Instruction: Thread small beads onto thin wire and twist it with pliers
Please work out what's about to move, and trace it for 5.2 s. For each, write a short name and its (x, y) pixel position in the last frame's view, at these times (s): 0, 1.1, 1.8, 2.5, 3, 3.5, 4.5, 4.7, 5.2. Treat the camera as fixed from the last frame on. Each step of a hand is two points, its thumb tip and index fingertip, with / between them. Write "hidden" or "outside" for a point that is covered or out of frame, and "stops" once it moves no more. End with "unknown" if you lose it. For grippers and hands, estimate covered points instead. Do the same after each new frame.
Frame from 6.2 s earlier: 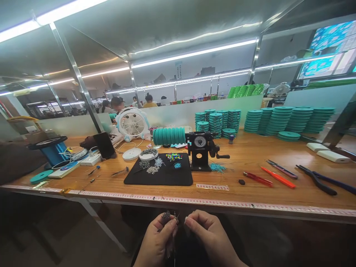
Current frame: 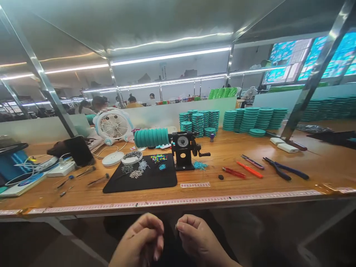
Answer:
left hand: (163, 232)/(163, 232) (163, 229)/(160, 240) (148, 221)/(146, 233) (165, 212)/(164, 225) (165, 221)/(164, 232) (163, 219)/(160, 230) (171, 233)/(165, 240) (169, 230)/(166, 239) (163, 219)/(161, 228)
right hand: (177, 223)/(181, 231) (175, 252)/(175, 255) (201, 191)/(195, 191) (170, 222)/(173, 236) (173, 229)/(171, 239) (171, 221)/(174, 234) (167, 225)/(171, 235) (168, 223)/(172, 234) (166, 227)/(167, 238)

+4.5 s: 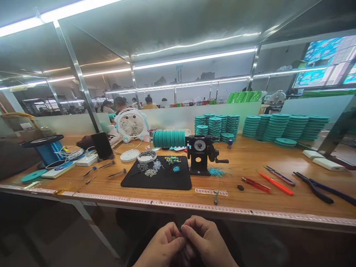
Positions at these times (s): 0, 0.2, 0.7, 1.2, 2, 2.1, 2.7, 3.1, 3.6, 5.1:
small bunch of black beads on wire: (179, 226) (180, 227) (173, 218) (176, 219) (176, 219) (176, 219) (179, 222) hidden hidden (125, 171)
left hand: (187, 235)/(179, 241) (185, 231)/(181, 239) (178, 219)/(176, 228) (181, 223)/(179, 233) (182, 223)/(180, 232) (182, 224)/(179, 233) (185, 226)/(181, 236) (182, 216)/(179, 224) (121, 168)/(120, 169) (190, 207)/(184, 218)
right hand: (182, 225)/(186, 237) (184, 224)/(187, 236) (182, 228)/(181, 238) (184, 239)/(186, 241) (184, 237)/(185, 241) (183, 235)/(185, 241) (189, 214)/(188, 225) (188, 218)/(188, 228) (198, 197)/(199, 204) (199, 207)/(194, 213)

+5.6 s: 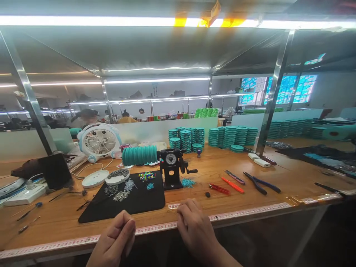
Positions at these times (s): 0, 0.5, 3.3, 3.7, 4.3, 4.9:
purple-handled thread snips: (235, 177) (235, 177) (215, 160) (174, 229) (170, 235) (156, 258)
left hand: (135, 218)/(131, 239) (125, 235)/(125, 257) unknown
right hand: (183, 215)/(177, 217) outside (209, 170)/(210, 166) (161, 234)/(175, 246) (158, 243)/(166, 258) (159, 250)/outside

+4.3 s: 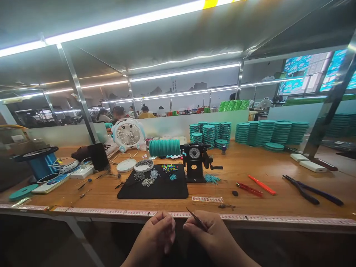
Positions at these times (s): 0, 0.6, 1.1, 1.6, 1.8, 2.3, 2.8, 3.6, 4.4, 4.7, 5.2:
purple-handled thread snips: (196, 219) (184, 235) (210, 202) (249, 188) (264, 182) stops
left hand: (174, 217)/(172, 228) (170, 221)/(167, 227) (171, 218)/(169, 225) (173, 215)/(169, 218) (178, 212)/(176, 217) (129, 158)/(127, 158) unknown
right hand: (184, 224)/(192, 238) (186, 229)/outside (215, 198)/(212, 217) (241, 171)/(243, 172) (184, 237)/(182, 215) (190, 205)/(194, 215) (191, 205)/(195, 216) (190, 211)/(194, 220) (189, 197)/(195, 209) (187, 202)/(189, 214) (180, 206)/(182, 217)

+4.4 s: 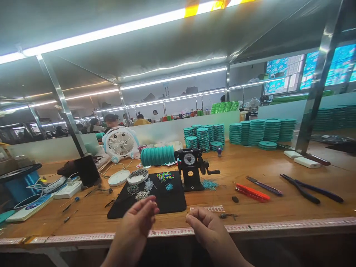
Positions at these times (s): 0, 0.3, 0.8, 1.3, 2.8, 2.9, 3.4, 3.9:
left hand: (146, 193)/(145, 189) (175, 223)/(175, 231) (172, 220)/(171, 249) (174, 222)/(173, 246) (171, 227)/(173, 237) (167, 208)/(170, 216) (166, 184)/(164, 182) (167, 181)/(166, 184)
right hand: (187, 213)/(194, 227) (184, 220)/(188, 233) (177, 226)/(181, 238) (178, 226)/(180, 241) (178, 233)/(179, 241) (181, 227)/(184, 236) (184, 231)/(183, 235) (180, 222)/(184, 227)

